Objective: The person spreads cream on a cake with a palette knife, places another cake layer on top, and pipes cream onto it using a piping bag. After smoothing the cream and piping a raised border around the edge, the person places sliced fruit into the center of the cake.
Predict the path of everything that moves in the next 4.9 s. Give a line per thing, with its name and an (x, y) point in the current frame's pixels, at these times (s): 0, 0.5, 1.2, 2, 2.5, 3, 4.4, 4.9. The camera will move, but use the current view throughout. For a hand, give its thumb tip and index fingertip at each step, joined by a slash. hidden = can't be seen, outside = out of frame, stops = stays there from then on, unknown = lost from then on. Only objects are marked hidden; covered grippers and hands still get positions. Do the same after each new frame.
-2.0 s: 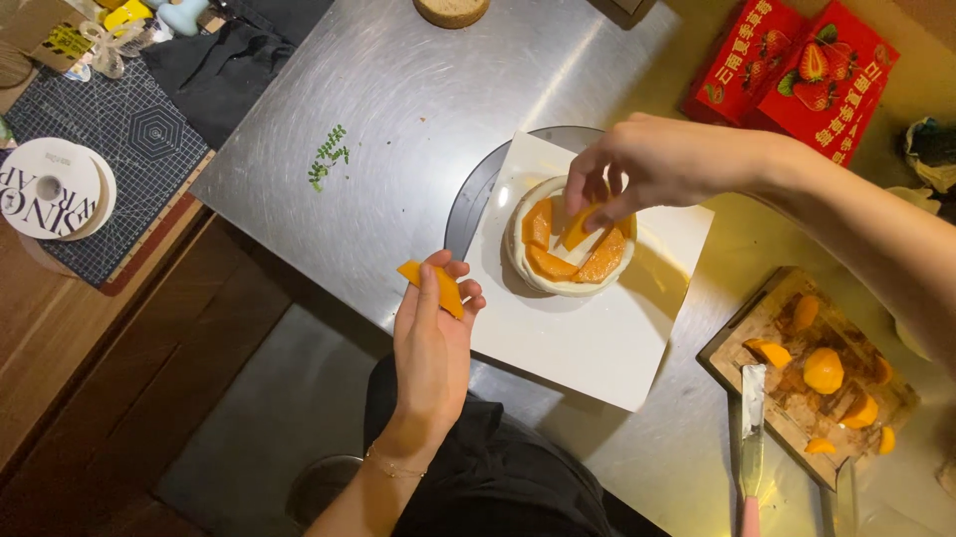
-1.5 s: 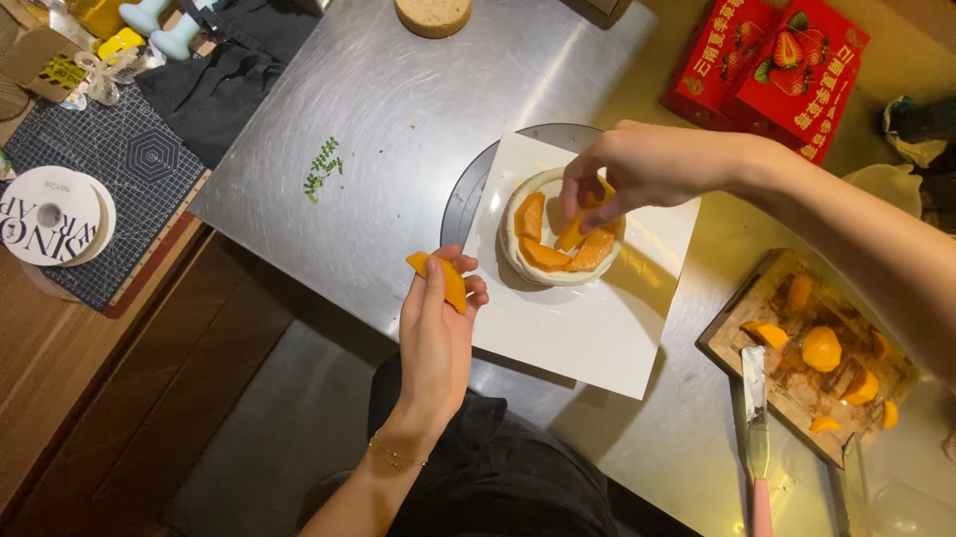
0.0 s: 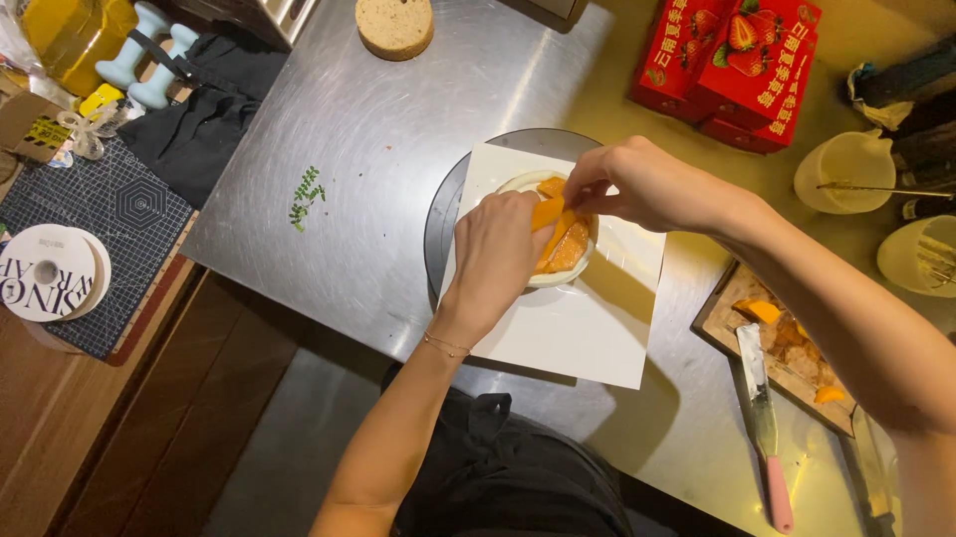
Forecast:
long mango slice: (545, 213) (547, 221) (517, 175) (559, 186) (537, 199) (532, 203) (535, 188) (535, 188)
narrow mango slice: (867, 354) (867, 354) (867, 354) (867, 354) (867, 354) (867, 354) (867, 354) (837, 338)
left hand: (551, 227)/(532, 218) (549, 236)/(529, 230) (541, 190)/(517, 179) (536, 226)/(535, 175) (521, 263)/(503, 187) (520, 260)/(508, 194) (422, 274)/(397, 232) (813, 377)/(815, 342)
right hand: (583, 208)/(570, 199) (576, 208)/(558, 199) (569, 199)/(563, 182) (569, 187)/(562, 163) (542, 194)/(539, 165) (536, 196)/(525, 170) (864, 409)/(864, 402) (816, 344)/(846, 322)

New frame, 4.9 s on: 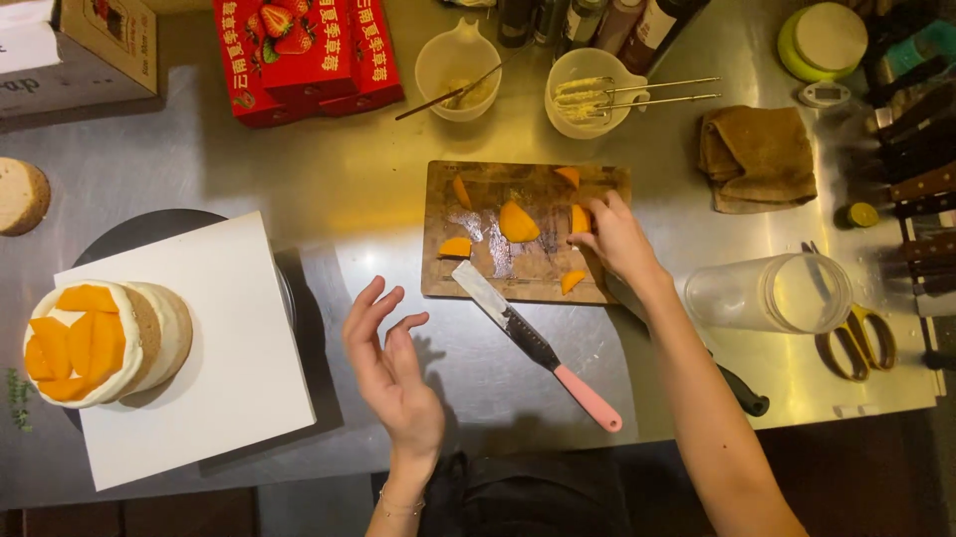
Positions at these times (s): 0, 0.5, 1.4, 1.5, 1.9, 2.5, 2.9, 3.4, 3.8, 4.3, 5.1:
narrow mango slice: (580, 221) (442, 228) outside outside outside (546, 291) (569, 254) (562, 255) (563, 253) (543, 246) (20, 481)
black-handled knife: (717, 376) (717, 376) (717, 376) (717, 376) (717, 376) (700, 338) (638, 329) (591, 329) (589, 325) (673, 321) (568, 333)
left hand: (395, 331)/(388, 295) (380, 351)/(369, 320) outside (0, 247)/(4, 221) outside/(30, 317) (549, 292)/(549, 277) (563, 262)/(556, 245) (555, 261)/(558, 248) (554, 261)/(555, 244) (543, 252)/(535, 233) (29, 476)/(70, 408)
right hand: (572, 235)/(585, 199) (625, 230)/(625, 227) (64, 252)/(77, 228) (56, 253)/(70, 227) (113, 326)/(117, 299) (714, 368)/(738, 348) (642, 379)/(656, 366) (597, 369)/(613, 365) (594, 368)/(612, 374) (677, 352)/(704, 329) (141, 427)/(101, 398)

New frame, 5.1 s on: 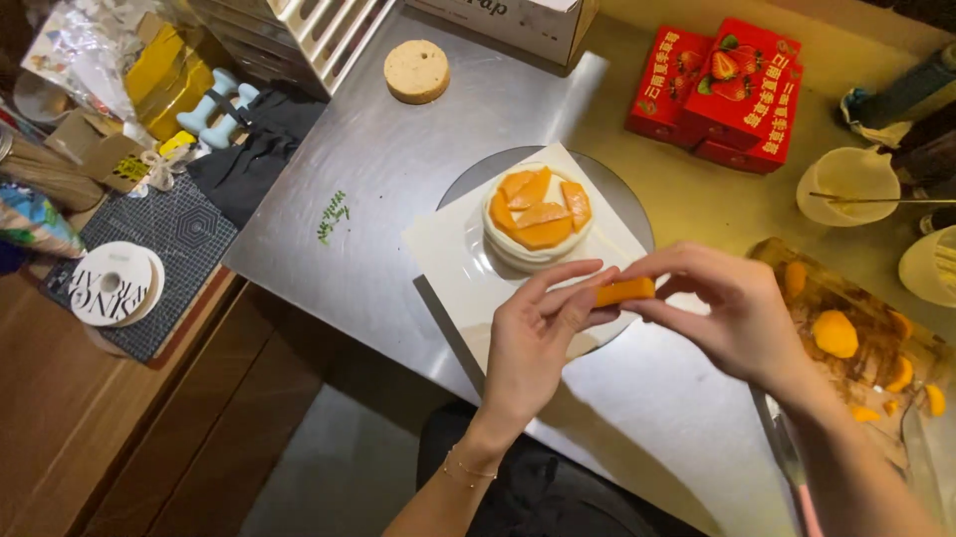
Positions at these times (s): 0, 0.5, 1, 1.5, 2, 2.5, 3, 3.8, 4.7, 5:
narrow mango slice: (624, 291) (564, 122) (563, 110) (544, 129) (561, 132) (555, 158) (550, 176) (523, 194) stops
small mango piece: (935, 400) (935, 400) (935, 400) (935, 400) (935, 400) (935, 400) (935, 400) (935, 400) (905, 389) (895, 358)
left hand: (589, 290)/(598, 262) (502, 178)/(508, 157) (526, 168)/(534, 157) (554, 153)/(572, 136) (573, 167)/(574, 114) (491, 129)/(480, 80) (510, 158)/(509, 131) (476, 290)/(495, 254) (783, 443)/(784, 418) (810, 416)/(803, 395)
right hand: (643, 303)/(634, 268) (595, 152)/(593, 132) (592, 149)/(595, 126) (576, 170)/(577, 138) (581, 164)/(581, 154) (575, 178)/(570, 163) (570, 179)/(565, 169) (738, 326)/(720, 315) (896, 391)/(916, 384) (878, 357)/(888, 349)

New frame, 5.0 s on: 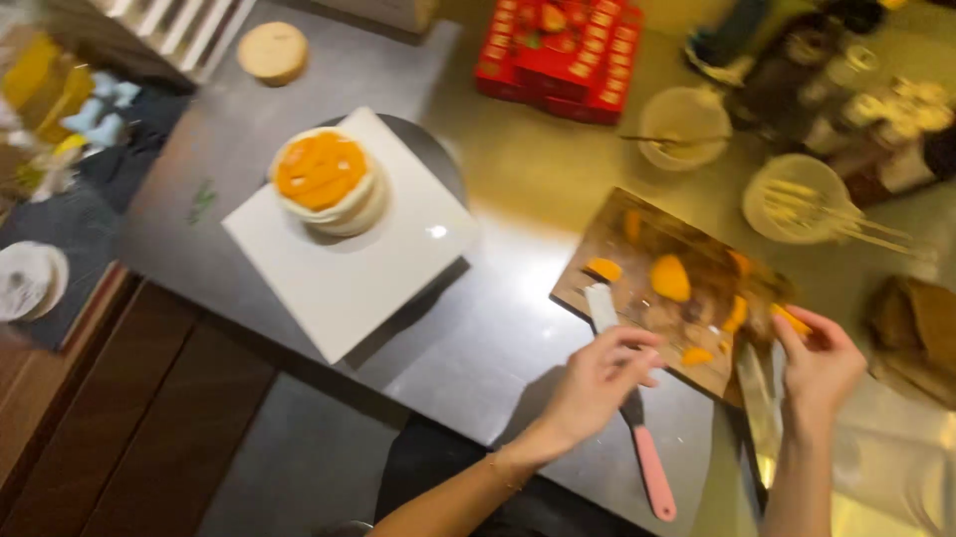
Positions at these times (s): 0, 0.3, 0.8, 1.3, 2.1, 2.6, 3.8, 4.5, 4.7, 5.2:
small mango piece: (790, 319) (555, 276) (354, 189) (434, 100) (405, 147) (412, 143) hidden hidden hidden hidden
left hand: (647, 357)/(653, 340) (541, 306)/(561, 285) (324, 183)/(333, 157) (336, 102)/(335, 62) (362, 145)/(356, 120) (380, 151)/(371, 118) (390, 155)/(390, 150) (380, 132)/(384, 113) (378, 137)/(380, 104) (359, 136)/(351, 98)
right hand: (773, 318)/(786, 311) (551, 311)/(547, 284) (357, 204)/(371, 175) (403, 103)/(406, 82) (405, 144)/(390, 133) (407, 140)/(396, 121) (413, 149)/(413, 139) (421, 151)/(407, 135) (419, 148)/(405, 137) (414, 168)/(398, 150)

